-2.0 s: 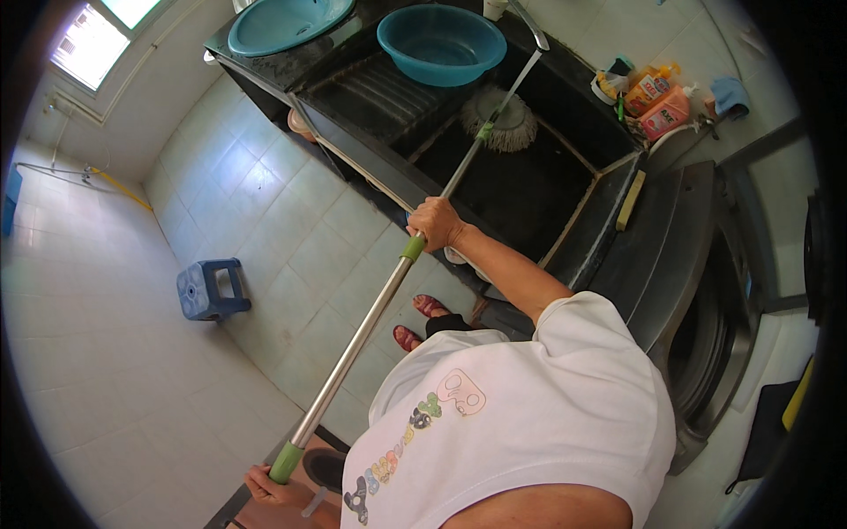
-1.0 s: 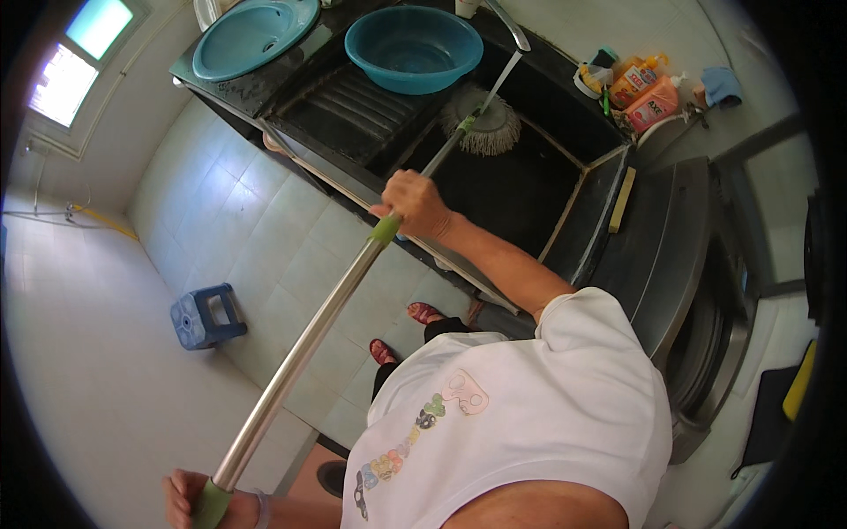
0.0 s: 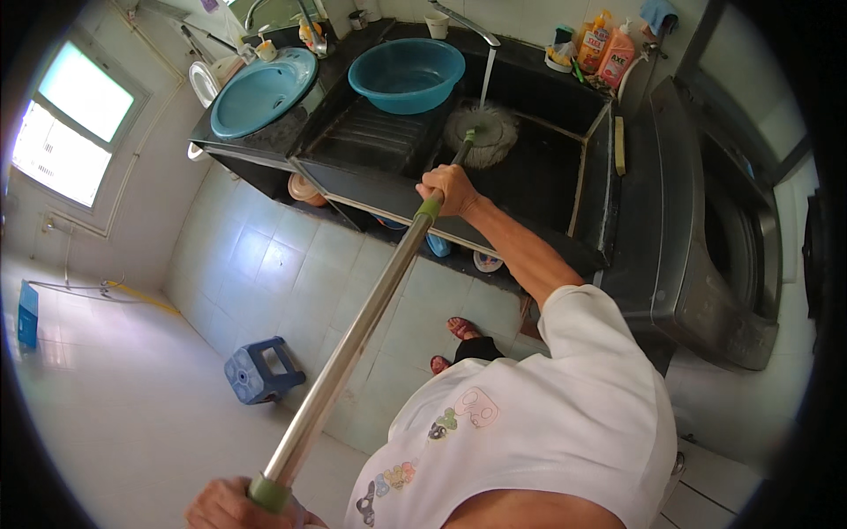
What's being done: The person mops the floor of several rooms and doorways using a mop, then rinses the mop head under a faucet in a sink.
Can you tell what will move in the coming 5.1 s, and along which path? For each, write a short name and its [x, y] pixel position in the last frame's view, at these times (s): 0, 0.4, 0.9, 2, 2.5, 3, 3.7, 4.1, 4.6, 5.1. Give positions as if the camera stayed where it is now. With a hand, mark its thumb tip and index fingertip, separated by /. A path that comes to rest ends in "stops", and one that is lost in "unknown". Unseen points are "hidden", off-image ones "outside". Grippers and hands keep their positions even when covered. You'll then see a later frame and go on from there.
mop with steel and green handle: [429, 209] [408, 238] [406, 268] [399, 224] [459, 174] [504, 131] [419, 188] [441, 197] [411, 245] [405, 275]
right hand: [416, 206]/[425, 204] [410, 231]/[417, 226] [404, 236]/[419, 237] [397, 199]/[415, 206] [477, 171]/[483, 178] [499, 148]/[514, 156] [409, 190]/[420, 191] [429, 189]/[442, 191] [410, 230]/[422, 228] [409, 246]/[418, 244]

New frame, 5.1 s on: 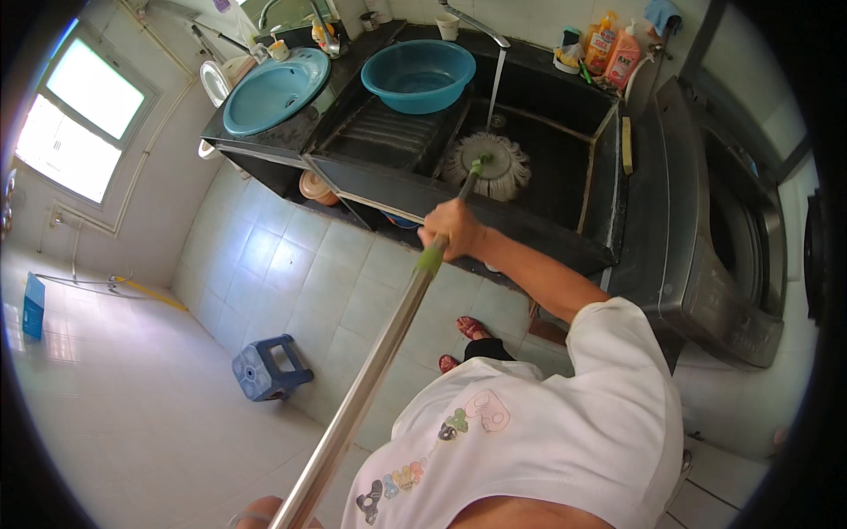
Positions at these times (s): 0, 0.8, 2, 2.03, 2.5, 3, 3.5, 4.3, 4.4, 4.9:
mop with steel and green handle: [430, 259] [447, 219] [422, 253] [423, 255] [429, 301] [417, 306] [409, 243] [442, 220] [465, 190] [443, 230]
left hand: outside outside [302, 511]/[305, 501] [306, 509]/[310, 500] [355, 483]/[362, 484] [341, 480]/[350, 481] [208, 520]/[223, 516] outside outside outside
right hand: [427, 238]/[437, 236] [437, 209]/[450, 208] [433, 240]/[431, 234] [434, 241]/[432, 235] [445, 269]/[443, 264] [437, 273]/[435, 268] [418, 236]/[421, 229] [441, 221]/[445, 214] [456, 191]/[460, 186] [439, 223]/[444, 215]

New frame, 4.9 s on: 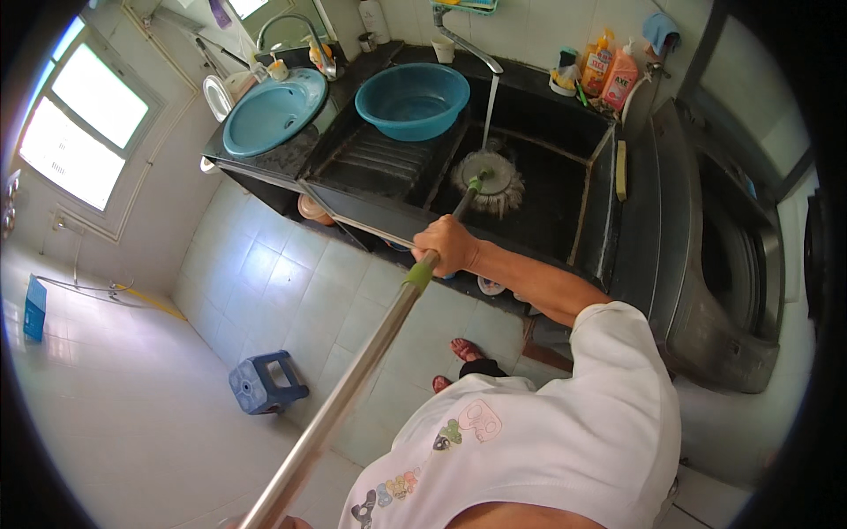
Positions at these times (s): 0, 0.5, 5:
mop with steel and green handle: [420, 274] [441, 237] [370, 306]
right hand: [426, 254]/[431, 246] [441, 226]/[443, 218] [425, 239]/[429, 233]

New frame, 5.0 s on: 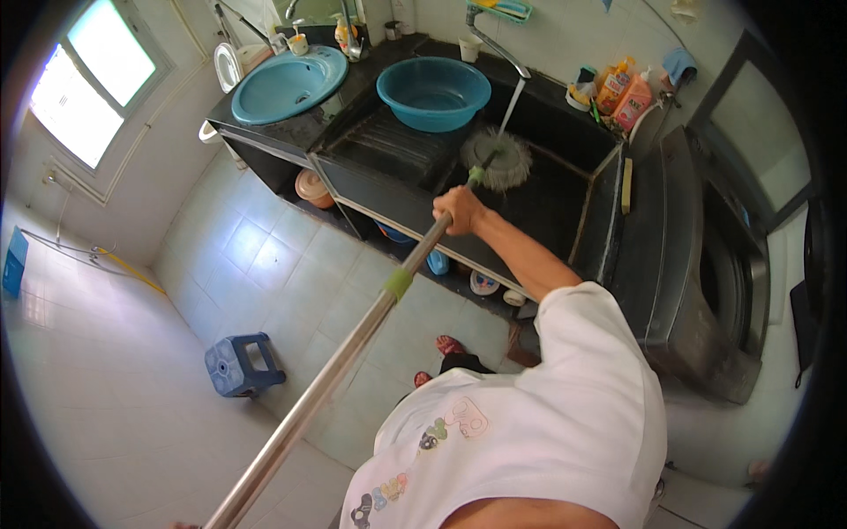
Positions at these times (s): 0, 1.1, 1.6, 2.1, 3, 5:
mop with steel and green handle: [400, 282] [362, 332] [396, 257] [355, 325] [410, 338] [351, 366]
right hand: [436, 228]/[441, 222] [430, 235]/[429, 228] [439, 221]/[440, 214] [428, 244]/[430, 238] [444, 284]/[444, 279] [423, 259]/[425, 252]

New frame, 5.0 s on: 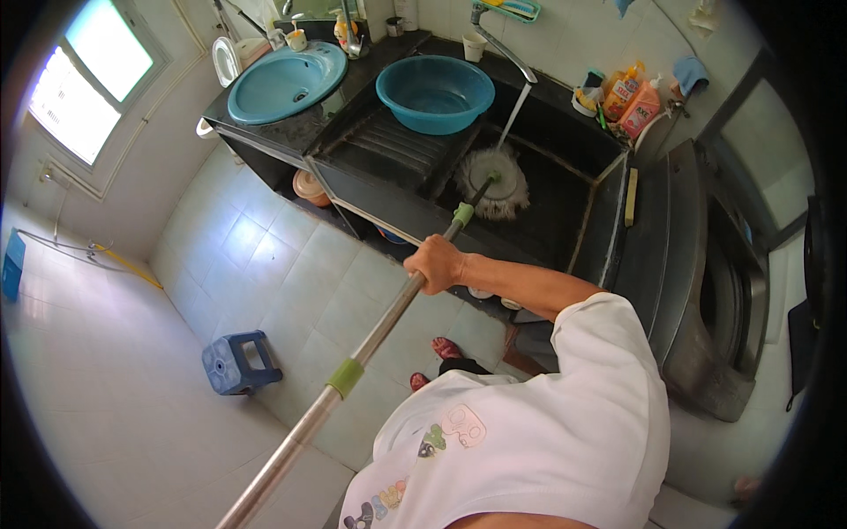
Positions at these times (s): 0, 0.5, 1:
mop with steel and green handle: [348, 376] [377, 310] [379, 330]
right hand: [425, 270]/[427, 263] [434, 245]/[437, 238] [439, 258]/[439, 250]

